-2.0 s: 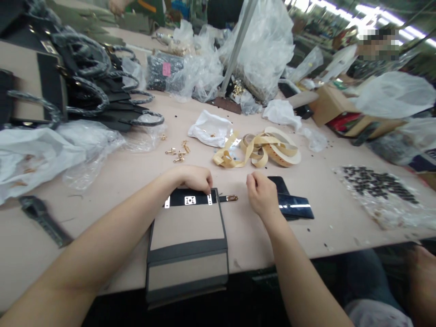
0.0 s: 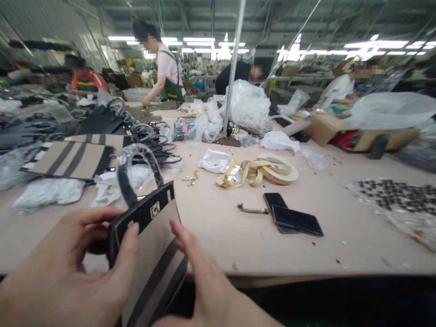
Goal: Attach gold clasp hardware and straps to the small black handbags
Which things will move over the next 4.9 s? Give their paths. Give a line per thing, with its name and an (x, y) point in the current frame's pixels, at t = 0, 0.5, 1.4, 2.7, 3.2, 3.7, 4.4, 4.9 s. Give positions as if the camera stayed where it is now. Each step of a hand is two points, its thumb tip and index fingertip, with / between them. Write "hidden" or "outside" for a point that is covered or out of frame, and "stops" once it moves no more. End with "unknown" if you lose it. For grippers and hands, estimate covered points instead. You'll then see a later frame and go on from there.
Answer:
black and beige handbag panel with handle: (151, 256) (180, 243) (205, 232) (202, 237) (202, 234) (208, 238) (205, 242) (195, 242)
knife with tape-wrapped handle: (253, 209) (253, 209) (253, 209) (253, 209) (253, 209) (256, 207) (221, 233) (218, 222)

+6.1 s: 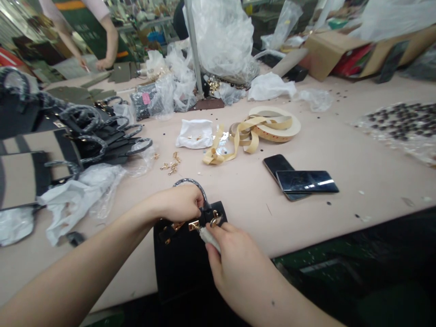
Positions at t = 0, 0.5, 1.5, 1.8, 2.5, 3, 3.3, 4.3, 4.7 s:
black and beige handbag panel with handle: (187, 262) (188, 259) (189, 248) (187, 247) (188, 246) (189, 246) (188, 245) (186, 242) (185, 242)
knife with tape-wrapped handle: (209, 237) (210, 233) (208, 243) (204, 241) (202, 233) (205, 243) stops
right hand: (209, 241)/(202, 237) (213, 238)/(204, 234) (214, 255)/(211, 253) (205, 246)/(201, 226) (204, 239)/(199, 222) (211, 252)/(201, 232) (206, 254)/(202, 231) (205, 248)/(199, 231) (204, 247)/(198, 231)

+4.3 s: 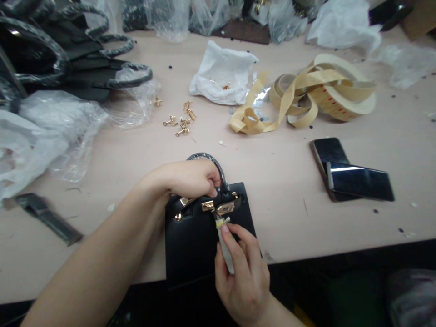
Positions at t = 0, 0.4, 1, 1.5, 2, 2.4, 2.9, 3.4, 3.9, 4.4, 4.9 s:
black and beige handbag panel with handle: (202, 238) (201, 239) (209, 239) (206, 239) (207, 241) (208, 240) (208, 239) (213, 241) (220, 317) hidden hidden
knife with tape-wrapped handle: (225, 243) (225, 243) (263, 181) stops
left hand: (213, 196)/(209, 198) (213, 196)/(208, 197) (212, 196)/(214, 200) (213, 197)/(211, 200) (215, 198)/(214, 201) (216, 198)/(214, 201) (218, 209)/(209, 201) (235, 173)/(224, 184) (161, 281)/(156, 268) unknown
right hand: (224, 244)/(221, 226) (222, 243)/(220, 225) (250, 219)/(249, 202) (222, 231)/(211, 215) (230, 222)/(219, 207) (242, 212)/(240, 188) (242, 211)/(239, 188) (248, 213)/(248, 190) (276, 254)/(283, 224) unknown

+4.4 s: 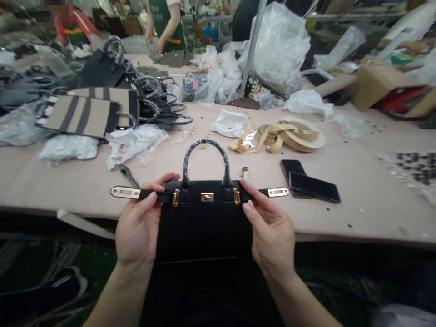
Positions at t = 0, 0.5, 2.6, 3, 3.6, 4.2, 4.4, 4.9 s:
black and beige handbag panel with handle: (206, 232) (200, 243) (199, 239) (195, 231) (190, 210) (200, 207) (202, 201) (202, 201)
left hand: (156, 192)/(162, 191) (137, 203)/(142, 201) (179, 191)/(169, 168) (177, 184)/(177, 175) (165, 159)/(161, 156) (183, 183)/(179, 176) (194, 189)/(194, 181) (229, 169)/(232, 163)
right hand: (244, 201)/(248, 183) (242, 206)/(244, 184) (215, 183)/(210, 179) (219, 184)/(205, 194) (220, 153)/(221, 148) (275, 147)/(271, 147) (294, 123)/(289, 123) (277, 140)/(269, 141)

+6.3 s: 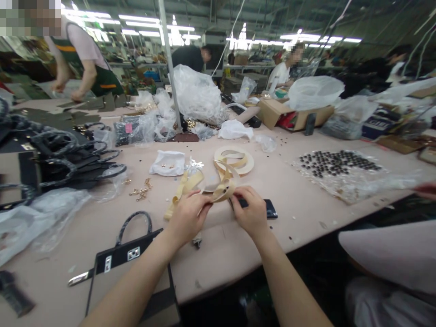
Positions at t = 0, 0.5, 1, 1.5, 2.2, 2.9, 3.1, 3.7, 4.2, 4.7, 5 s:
roll of double-sided tape with loose yellow strip: (234, 162) (234, 162) (237, 161) (234, 163) (231, 166) (232, 165) (234, 165) (228, 165) (227, 165) stops
small piece of white tape: hidden hidden hidden hidden hidden hidden hidden hidden (149, 261) (147, 267) (156, 242)
left hand: (210, 206)/(216, 204) (177, 207)/(183, 205) (215, 195)/(216, 177) (214, 212)/(210, 204) (178, 259)/(186, 262) (183, 261)/(182, 241) (182, 261)/(186, 261) (178, 257)/(176, 260) (155, 260)/(152, 251) (151, 269)/(140, 254) (134, 247)/(137, 236)
right hand: (234, 193)/(232, 194) (282, 189)/(283, 189) (244, 193)/(242, 193) (222, 213)/(224, 196) (216, 238)/(210, 233) (196, 258)/(190, 253) (190, 266)/(180, 254) (188, 274)/(187, 284) (201, 211)/(197, 205) (150, 267)/(153, 259) (159, 233)/(156, 234)

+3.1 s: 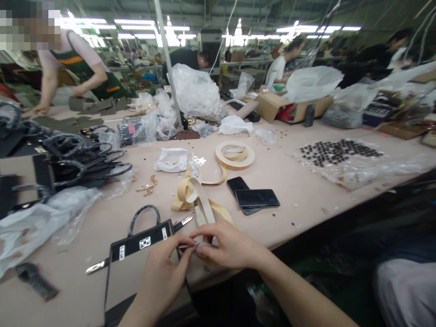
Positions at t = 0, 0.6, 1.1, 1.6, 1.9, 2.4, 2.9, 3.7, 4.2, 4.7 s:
black and beige handbag panel with handle: (143, 272) (143, 272) (143, 272) (143, 272) (143, 272) (151, 278) (148, 280) (148, 266) (144, 272) (144, 272)
roll of double-sided tape with loose yellow strip: (235, 154) (230, 155) (229, 156) (226, 156) (226, 156) (226, 156) (226, 156) (235, 154) (237, 152) (239, 153)
small piece of white tape: hidden hidden (161, 246) (159, 252) (165, 230) (166, 234) (165, 233) (163, 231) hidden hidden
left hand: (192, 245)/(194, 245) (187, 242)/(185, 246) (167, 244)/(163, 239) (163, 253)/(152, 241) (146, 235)/(148, 226) (157, 230)/(159, 214) (167, 232)/(163, 212) (169, 232)/(163, 225) (209, 214)/(202, 216) (193, 227)/(199, 223)
right hand: (199, 248)/(189, 239) (197, 255)/(197, 265) (206, 200)/(202, 195) (162, 251)/(164, 245) (168, 222)/(165, 223) (168, 225)/(163, 227) (163, 227)/(166, 223) (226, 182)/(223, 182) (218, 220)/(207, 214) (203, 224)/(195, 217)

